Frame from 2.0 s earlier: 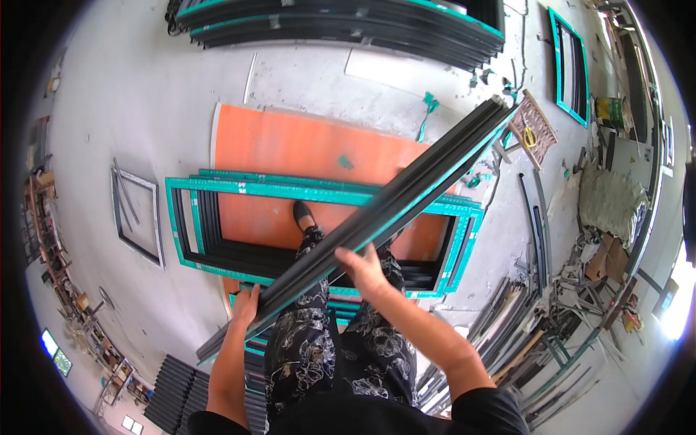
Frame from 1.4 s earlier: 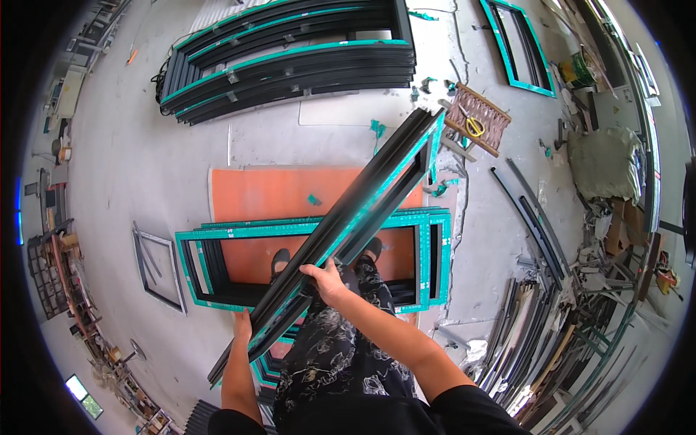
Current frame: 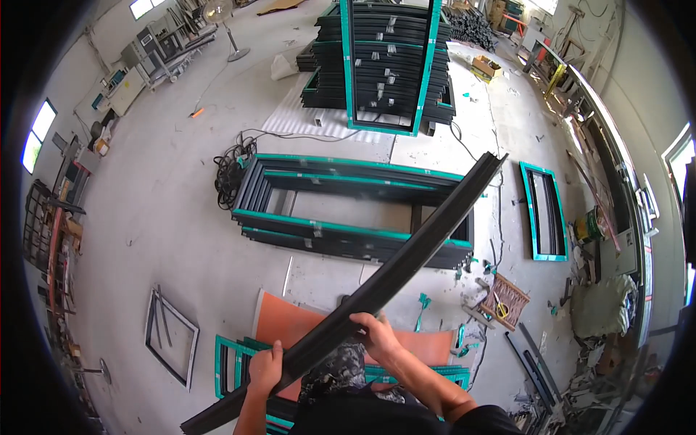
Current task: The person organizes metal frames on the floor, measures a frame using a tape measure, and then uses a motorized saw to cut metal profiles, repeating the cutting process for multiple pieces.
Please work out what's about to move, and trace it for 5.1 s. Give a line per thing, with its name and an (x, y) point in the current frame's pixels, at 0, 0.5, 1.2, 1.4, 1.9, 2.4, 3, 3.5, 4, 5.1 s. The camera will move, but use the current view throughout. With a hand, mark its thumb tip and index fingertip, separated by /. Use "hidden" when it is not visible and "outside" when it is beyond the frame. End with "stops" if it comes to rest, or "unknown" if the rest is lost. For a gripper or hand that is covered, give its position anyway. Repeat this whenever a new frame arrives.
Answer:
long black metal frame with green tape: (364, 302) (360, 219) (384, 185) (372, 190) (335, 181) (302, 177) (313, 193) (349, 218) (394, 208) (336, 180)
left hand: (279, 344)/(276, 361) (307, 239)/(303, 259) (351, 201)/(347, 220) (298, 239)/(293, 257) (293, 297)/(303, 315) (269, 281)/(280, 295) (294, 308)/(302, 316) (367, 310)/(377, 321) (429, 295)/(431, 297) (293, 160)/(305, 171)
right hand: (353, 316)/(361, 307) (392, 215)/(386, 210) (417, 172)/(410, 172) (403, 160)/(398, 162) (333, 161)/(334, 163) (278, 235)/(296, 227) (300, 244)/(316, 238) (349, 226)/(354, 226) (430, 243)/(427, 243) (415, 278)/(420, 265)

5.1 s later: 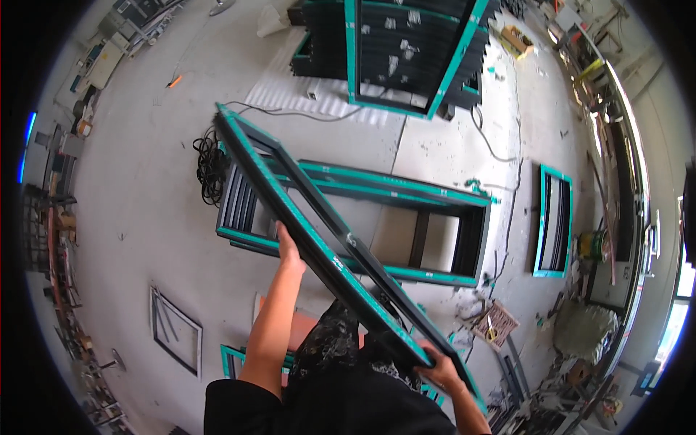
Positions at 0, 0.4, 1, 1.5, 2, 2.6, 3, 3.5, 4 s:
long black metal frame with green tape: (335, 250) (326, 282) (315, 278) (327, 256) (331, 209) (317, 212) (324, 216) (333, 218) (349, 220)
left hand: (277, 222)/(294, 222) (230, 269)/(251, 260) (235, 286)/(254, 272) (250, 249)/(268, 245) (327, 253)/(328, 261) (328, 258)/(323, 263) (331, 257)/(323, 269) (326, 256)/(321, 269) (323, 256)/(319, 265)
right hand: (415, 370)/(422, 350) (434, 358)/(439, 336) (436, 334)/(441, 311) (381, 279)/(376, 243) (408, 195)/(395, 157) (402, 182)/(390, 160) (394, 212)/(387, 198) (421, 288)/(422, 272) (418, 289)/(417, 275)

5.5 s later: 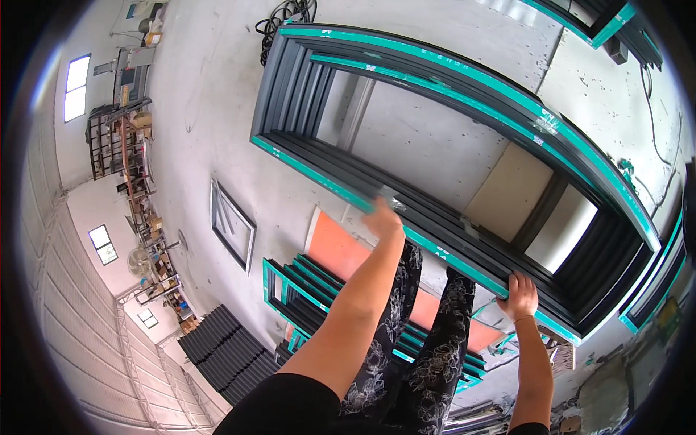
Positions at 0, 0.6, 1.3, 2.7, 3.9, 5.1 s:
long black metal frame with green tape: (446, 158) (436, 154) (441, 150) (417, 139) (399, 136) (480, 179)
left hand: (381, 197)/(371, 216) (387, 202)/(375, 219) (380, 202)/(376, 212) (319, 149)/(315, 158) (296, 184)/(300, 185) (297, 180)/(307, 181)
right hand: (501, 298)/(512, 276) (506, 312)/(518, 289) (498, 299)/(509, 278) (407, 241)/(425, 212) (342, 148)/(360, 144) (318, 139)/(338, 146)

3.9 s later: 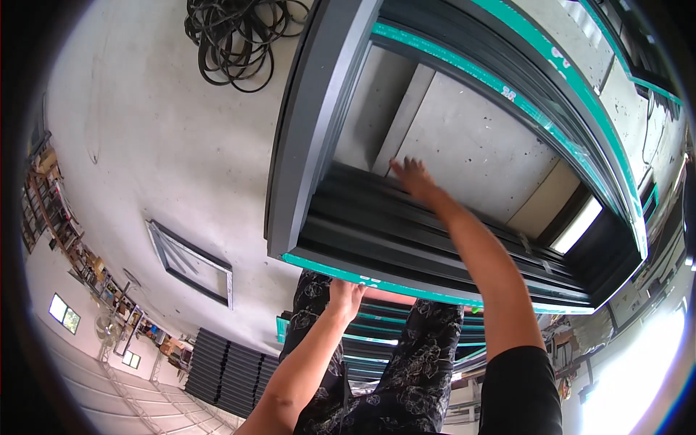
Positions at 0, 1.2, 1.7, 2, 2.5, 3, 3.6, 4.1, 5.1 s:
long black metal frame with green tape: (457, 152) (564, 354) stops
left hand: (350, 264)/(355, 261) (344, 252)/(355, 246) (349, 319)/(341, 308) (395, 342)/(390, 322) (297, 296)/(291, 276) (486, 375)/(478, 367) (505, 373)/(504, 370) (551, 351)/(549, 347) (577, 350)/(577, 348)
right hand: (386, 179)/(400, 163) (380, 191)/(396, 186) (475, 280)/(473, 270) (482, 364)/(478, 362) (350, 375)/(348, 365) (396, 375)/(389, 371) (399, 379)/(394, 371) (408, 373)/(405, 370) (488, 374)/(486, 373)

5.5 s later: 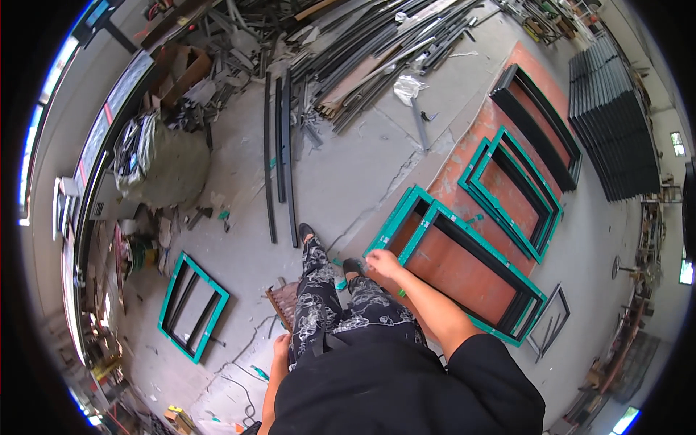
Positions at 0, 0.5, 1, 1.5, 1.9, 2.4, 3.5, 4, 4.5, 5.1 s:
left hand: (289, 335)/(290, 334) (212, 238)/(216, 240) (211, 159)/(213, 163) (192, 125)/(193, 127) (172, 106)/(173, 106) (181, 113)/(183, 117) (164, 54)/(167, 56) (141, 68)/(149, 68) (131, 80)/(137, 80) (139, 76)/(143, 78)
right hand: (366, 259)/(365, 261) (396, 247)/(402, 250) (333, 170)/(338, 173) (320, 159)/(334, 167) (263, 140)/(285, 150) (257, 111)/(280, 114) (241, 114)/(247, 121) (248, 121)/(252, 134) (261, 96)/(268, 101) (257, 68)/(262, 71)

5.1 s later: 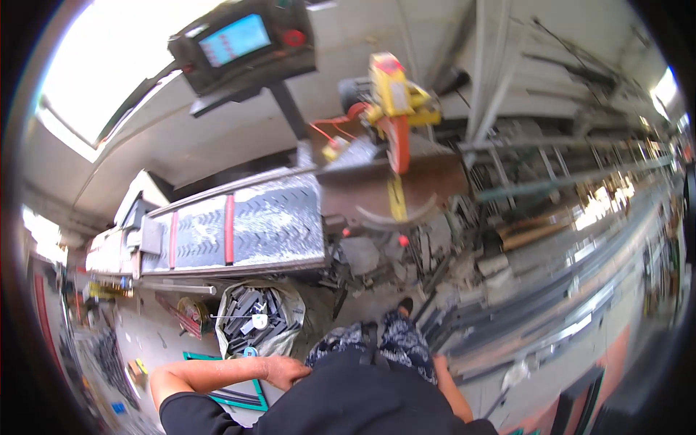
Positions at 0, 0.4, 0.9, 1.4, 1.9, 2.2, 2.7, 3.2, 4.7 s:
white tape measure: (260, 321) (260, 321) (260, 321) (260, 321) (255, 326) (256, 351) (260, 389) outside outside
left hand: (302, 388)/(306, 378) (314, 393)/(312, 384) (283, 383)/(285, 374) (340, 411)/(344, 414) (380, 401)/(398, 396) (387, 432)/(400, 425) outside outside outside
right hand: (430, 354)/(431, 357) (451, 311)/(450, 313) (394, 292)/(394, 294) (323, 297)/(327, 295) (268, 323)/(266, 318) (259, 335)/(249, 323) (255, 384)/(255, 378) outside outside

